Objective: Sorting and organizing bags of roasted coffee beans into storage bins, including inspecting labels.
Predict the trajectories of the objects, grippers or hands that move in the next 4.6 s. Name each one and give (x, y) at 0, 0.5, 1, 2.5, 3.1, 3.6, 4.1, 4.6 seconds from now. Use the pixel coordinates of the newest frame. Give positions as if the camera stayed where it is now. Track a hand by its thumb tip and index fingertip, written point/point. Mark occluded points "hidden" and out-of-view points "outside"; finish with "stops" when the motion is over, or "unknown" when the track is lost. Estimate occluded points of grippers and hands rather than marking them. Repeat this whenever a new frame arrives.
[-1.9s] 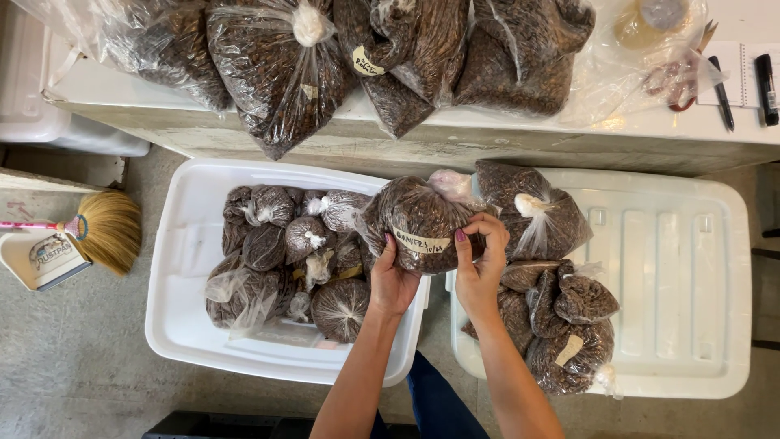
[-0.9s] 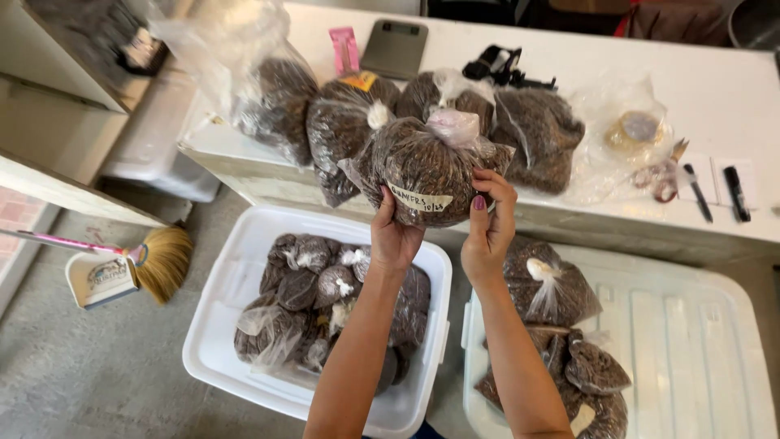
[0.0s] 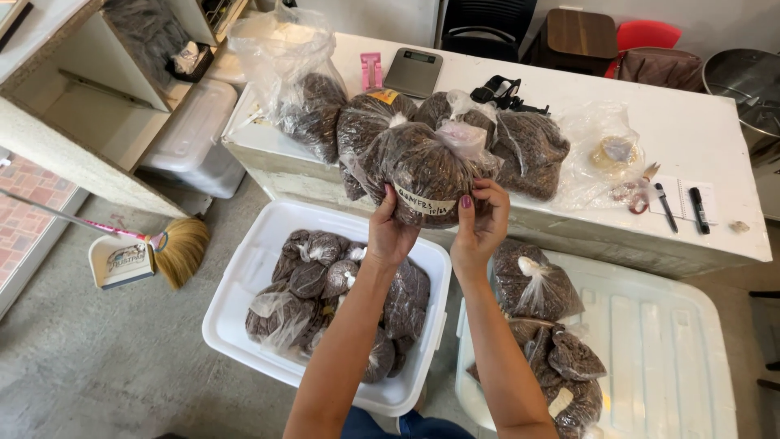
coffee bag with pink knot and Quakers tape label: (424, 173) (403, 186) (393, 196) (406, 210) stops
left hand: (388, 185)/(409, 173) (369, 195)/(390, 186) (362, 200)/(384, 192) (378, 210)/(397, 205) stops
right hand: (470, 197)/(475, 197) (417, 223)/(449, 207) (427, 225)/(436, 221) (456, 239)/(448, 231) (459, 239)/(448, 230) (457, 239)/(448, 231) stops

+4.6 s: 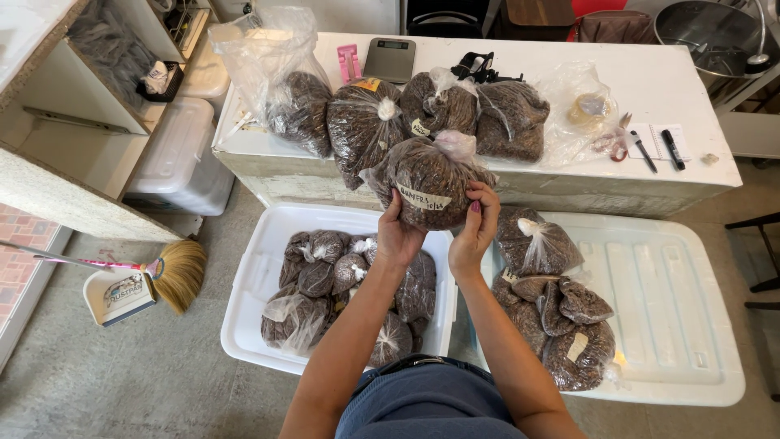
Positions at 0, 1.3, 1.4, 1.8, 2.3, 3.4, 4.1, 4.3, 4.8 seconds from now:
coffee bag with pink knot and Quakers tape label: (425, 182) (431, 198) (432, 200) (432, 202) (430, 204) (397, 274) (462, 320) (504, 336) (652, 336)
crumpled strip of clear plastic: hidden hidden hidden hidden hidden (348, 270) (350, 307) (372, 312) (513, 282)
left hand: (395, 188)/(412, 181) (402, 203)/(422, 197) (403, 205)/(423, 199) (405, 207)/(423, 202) (402, 206)/(421, 203) (313, 265)/(320, 243) (343, 298)/(349, 289) (372, 307)/(376, 296) (514, 253)/(505, 247)
right hand: (481, 203)/(470, 197) (482, 207)/(475, 205) (482, 208)/(475, 206) (483, 211)/(476, 209) (421, 236)/(473, 200) (425, 267)/(408, 265) (474, 318)/(484, 310) (514, 336)/(524, 332) (645, 338)/(662, 336)

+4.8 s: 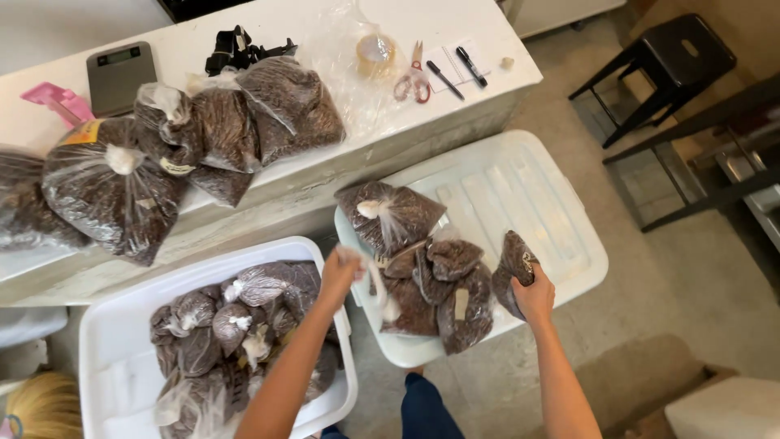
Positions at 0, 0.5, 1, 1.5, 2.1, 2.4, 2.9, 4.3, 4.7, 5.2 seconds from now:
coffee bag with pink knot and Quakers tape label: (517, 273) (516, 254) stops
crumpled strip of clear plastic: (375, 283) (354, 93) (355, 129) stops
unlabeled coffee bag with small white knot: (234, 324) (234, 324) (234, 324) (234, 324) (234, 324) (234, 324) (234, 324) (186, 371) (206, 359) (205, 356)
left hand: (357, 259)/(350, 252) (367, 103)/(327, 82) (385, 292)/(384, 287) (329, 409)/(328, 400) outside (266, 435)/(268, 431) (237, 433)/(243, 433) (162, 405)/(134, 385) (138, 392)/(109, 377) (159, 360)/(179, 355)
right hand: (511, 280)/(525, 268) (506, 295)/(505, 284) (470, 297)/(467, 293) (343, 363)/(340, 364) (308, 385)/(314, 371) (307, 379)/(311, 363) (229, 374)/(227, 364) (180, 356)/(199, 350) (205, 346)/(208, 330) (181, 349)/(195, 336)

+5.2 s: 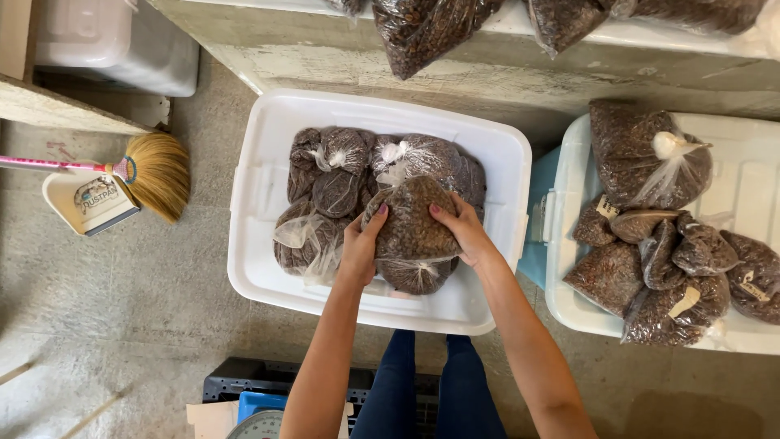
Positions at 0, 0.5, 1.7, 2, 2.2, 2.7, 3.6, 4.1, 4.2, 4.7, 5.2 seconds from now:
unlabeled coffee bag with small white knot: (413, 221) (419, 235) (707, 241) stops
coffee bag with white dated Arabica label: (418, 157) (418, 157) (418, 157) (418, 157) (418, 157) (419, 161) (476, 208) (517, 208) (529, 204) (673, 120) outside
left hand: (394, 205)/(389, 205) (395, 214)/(387, 224) (452, 282)/(454, 284) (426, 274)/(429, 277) (396, 264)/(400, 270) (391, 252)/(396, 258) (479, 212)/(458, 181) (495, 190)/(481, 178) (516, 183)/(502, 176) (604, 120)/(599, 105) (511, 213)/(505, 205)
right hand: (426, 206)/(426, 195) (447, 219)/(426, 241) (648, 240)/(691, 235) (461, 197)/(471, 182) (438, 175)/(458, 157) (432, 178)/(434, 167) (491, 219)/(504, 185) (547, 205)/(550, 199) (560, 201)/(560, 195) (712, 115)/(709, 111) outside

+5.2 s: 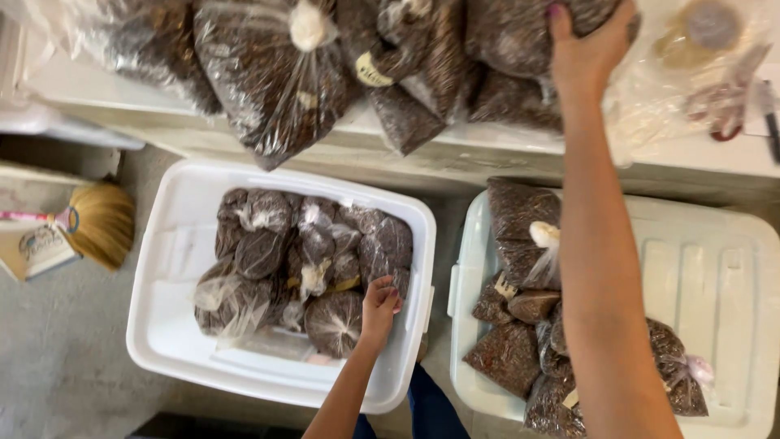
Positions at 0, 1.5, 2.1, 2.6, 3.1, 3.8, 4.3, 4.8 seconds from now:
small coffee bag with Robusta tape label: (317, 241) (298, 257) (258, 288) (290, 304) (340, 305) (438, 301) (453, 292) (721, 134)
left hand: (394, 290)/(393, 279) (288, 351)/(288, 349) (262, 305)/(243, 283) (292, 322)/(259, 271) (341, 325)/(318, 274) (409, 312)/(413, 309) (446, 319)/(432, 300) (432, 294)/(430, 282)
right hand: (558, 4)/outside (311, 257)/(311, 257) (277, 300)/(302, 274) (323, 293)/(330, 266) (357, 316)/(370, 284) (433, 276)/(442, 250) (447, 265)/(445, 244) outside

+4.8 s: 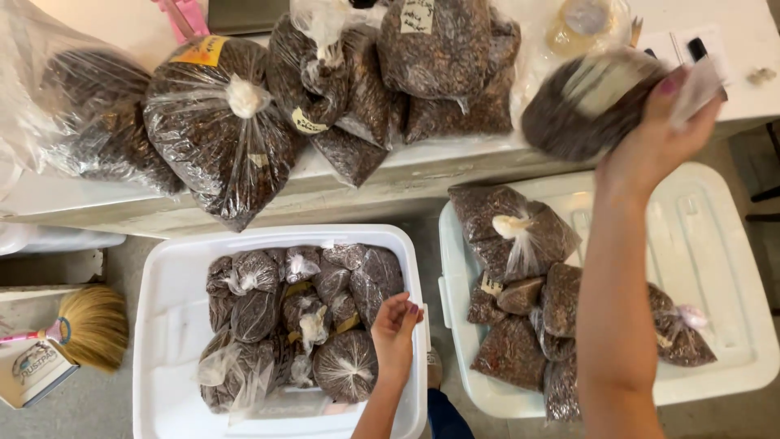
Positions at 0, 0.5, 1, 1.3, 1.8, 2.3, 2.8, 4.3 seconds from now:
small coffee bag with Robusta tape label: (597, 104) (545, 76) hidden hidden hidden hidden hidden (517, 135)
small coffee bag with large pale pink knot: (301, 262) (301, 262) (301, 262) (301, 262) (295, 276) (282, 311) (320, 317) (353, 339)
left hand: (415, 308)/(410, 297) (407, 321)/(408, 305) (354, 356)/(362, 361) (319, 374)/(323, 374) (297, 364)/(302, 364) (266, 311)/(255, 317) (288, 329)/(292, 321) (327, 332)/(333, 355)
right hand: (679, 72)/(702, 68) (578, 65)/(579, 72) (362, 294)/(355, 282) (303, 292)/(302, 271) (301, 282)/(304, 273) (312, 297)/(321, 260) (338, 293)/(334, 295) (376, 303)/(358, 319)

